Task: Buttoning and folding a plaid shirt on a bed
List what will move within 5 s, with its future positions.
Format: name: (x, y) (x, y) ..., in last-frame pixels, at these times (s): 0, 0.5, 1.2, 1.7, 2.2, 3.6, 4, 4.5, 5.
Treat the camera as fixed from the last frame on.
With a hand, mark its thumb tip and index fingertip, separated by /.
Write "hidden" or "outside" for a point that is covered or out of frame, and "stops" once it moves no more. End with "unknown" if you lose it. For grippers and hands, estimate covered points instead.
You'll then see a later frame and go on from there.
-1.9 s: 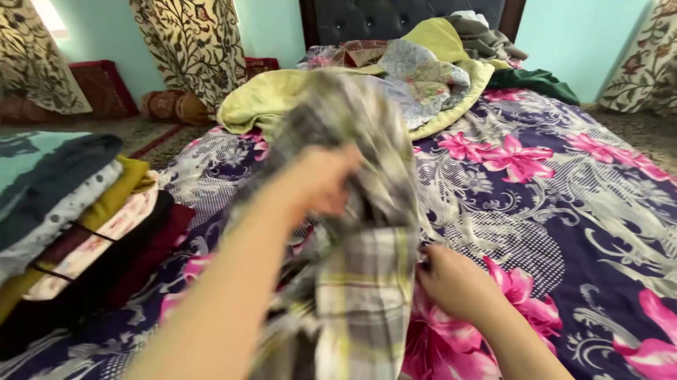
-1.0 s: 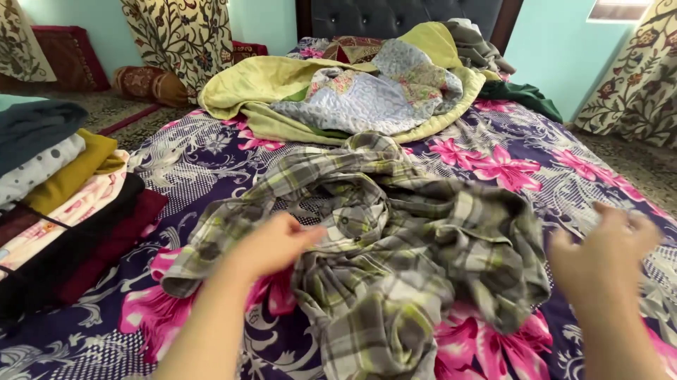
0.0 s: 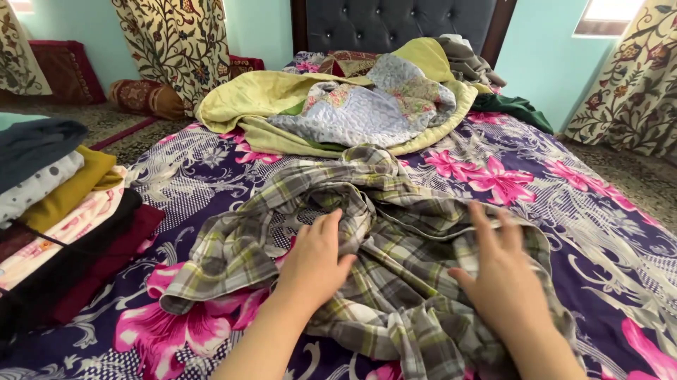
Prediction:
grey and yellow plaid shirt: (386, 259) (380, 266) (384, 272) (377, 267) (403, 281) (396, 290) (405, 280) (406, 279) (391, 288)
left hand: (353, 256)/(338, 210) (278, 257)/(252, 263) (336, 244)/(307, 242) (267, 198)/(278, 206) (203, 226)/(214, 234) (339, 234)/(305, 229) (311, 243)/(287, 232) (274, 204)/(268, 218) (389, 229)/(384, 228)
right hand: (451, 267)/(483, 203) (488, 290)/(521, 299) (440, 267)/(448, 261) (446, 264)/(460, 247) (644, 225)/(663, 232) (460, 276)/(454, 252) (528, 197)/(523, 206) (568, 196)/(565, 196) (407, 251)/(406, 247)

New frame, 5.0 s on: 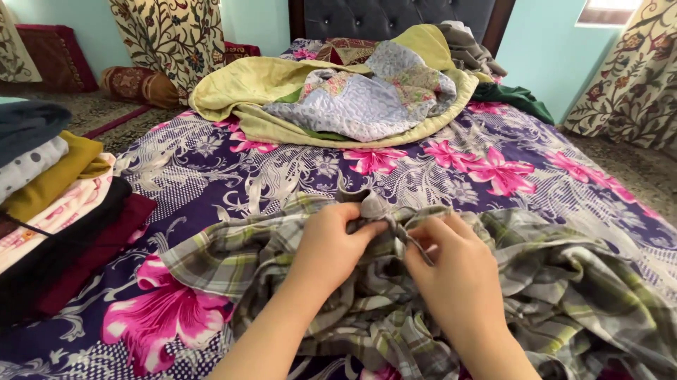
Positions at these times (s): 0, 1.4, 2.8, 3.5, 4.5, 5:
grey and yellow plaid shirt: (391, 285) (429, 282) (428, 288) (417, 293) (419, 296) (414, 298)
left hand: (390, 224)/(385, 223) (438, 240)/(432, 237) (422, 239)/(409, 236) (419, 239)/(416, 239) (422, 246)/(427, 240) (424, 248)/(418, 239)
right hand: (408, 247)/(407, 243) (450, 244)/(449, 231) (438, 243)/(438, 246) (430, 249)/(428, 252) (436, 251)/(437, 247) (425, 255)/(427, 252)

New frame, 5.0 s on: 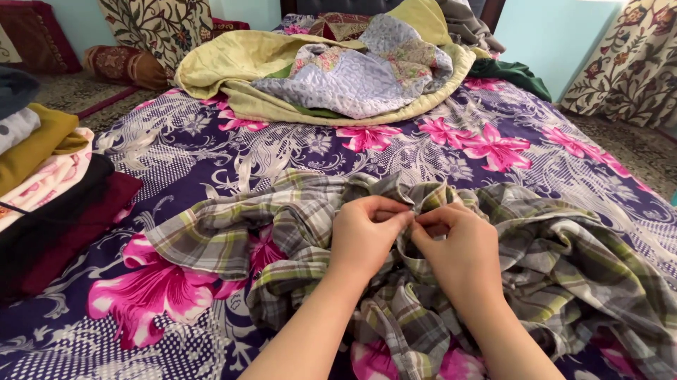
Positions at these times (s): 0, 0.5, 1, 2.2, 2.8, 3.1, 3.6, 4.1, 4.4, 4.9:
left hand: (412, 215)/(406, 208) (398, 211)/(389, 210) (407, 216)/(396, 216) (394, 216)/(387, 226) (405, 227)/(393, 231) (396, 227)/(386, 235) (393, 225)/(390, 238) (394, 220)/(401, 224) (397, 228)/(400, 224) (403, 225)/(404, 221)
right hand: (413, 223)/(416, 220) (404, 228)/(410, 222) (405, 231)/(409, 228) (397, 232)/(398, 225) (393, 244)/(406, 239) (392, 242)/(406, 240) (396, 237)/(401, 238) (400, 237)/(404, 232) (407, 231)/(407, 228) (413, 226)/(412, 230)

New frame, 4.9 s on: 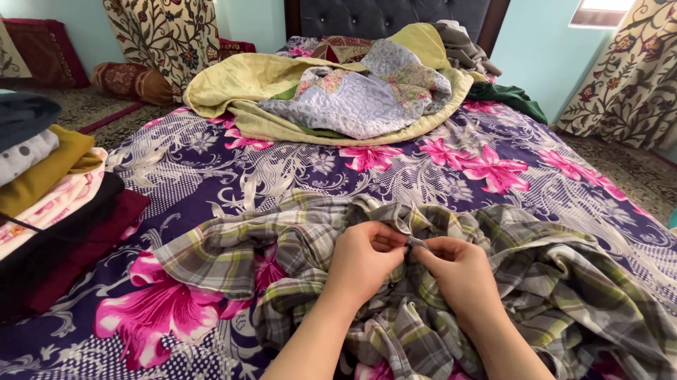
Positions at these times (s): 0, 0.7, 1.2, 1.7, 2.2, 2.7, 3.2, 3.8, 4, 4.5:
left hand: (405, 249)/(405, 245) (400, 247)/(411, 245) (403, 242)/(402, 246) (397, 247)/(386, 252) (410, 237)/(406, 240) (408, 221)/(389, 216) (420, 260)/(395, 260) (411, 237)/(405, 239) (412, 242)/(411, 244) (419, 243)/(409, 253)
right hand: (415, 249)/(413, 253) (409, 255)/(412, 256) (408, 260)/(409, 260) (405, 264)/(410, 268) (425, 242)/(421, 247) (462, 246)/(461, 240) (423, 258)/(434, 264) (429, 247)/(451, 248) (423, 249)/(443, 249) (421, 252)/(430, 256)

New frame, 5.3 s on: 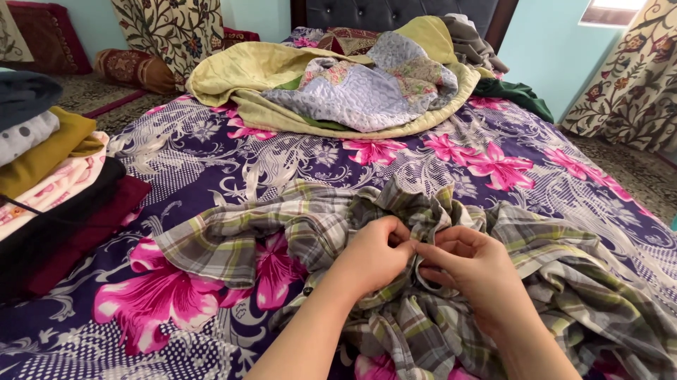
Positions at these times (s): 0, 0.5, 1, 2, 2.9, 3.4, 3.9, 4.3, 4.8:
left hand: (416, 243)/(408, 252) (425, 241)/(422, 250) (404, 228)/(393, 247) (387, 192)/(374, 204) (395, 267)/(371, 257) (428, 218)/(403, 224) (424, 235)/(410, 240) (420, 240)/(413, 241) (415, 241)/(408, 244)
right hand: (418, 246)/(433, 249) (424, 246)/(437, 245) (421, 245)/(417, 240) (451, 249)/(459, 249) (429, 274)/(430, 274) (431, 234)/(445, 237) (425, 243)/(443, 250) (425, 239)/(432, 248) (422, 250)/(428, 248)

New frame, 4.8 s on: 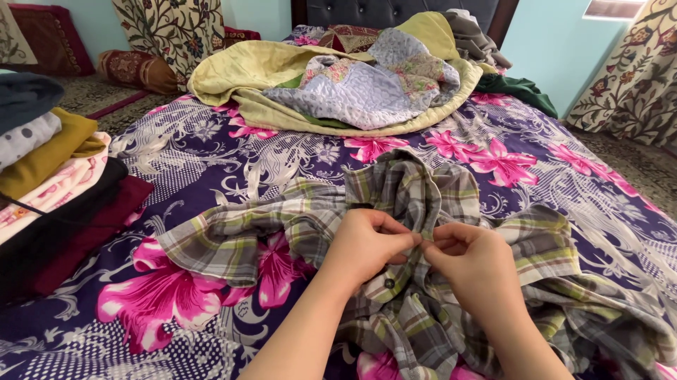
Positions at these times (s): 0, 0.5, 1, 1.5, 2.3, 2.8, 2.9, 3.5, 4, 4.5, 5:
right hand: (423, 248)/(429, 245) (415, 245)/(432, 247) (420, 242)/(431, 241) (427, 242)/(435, 239) (429, 245)/(442, 255) (429, 243)/(442, 244) (430, 243)/(442, 244) (424, 248)/(436, 242) (423, 245)/(433, 243) (428, 241)/(434, 236) (424, 236)/(424, 228)

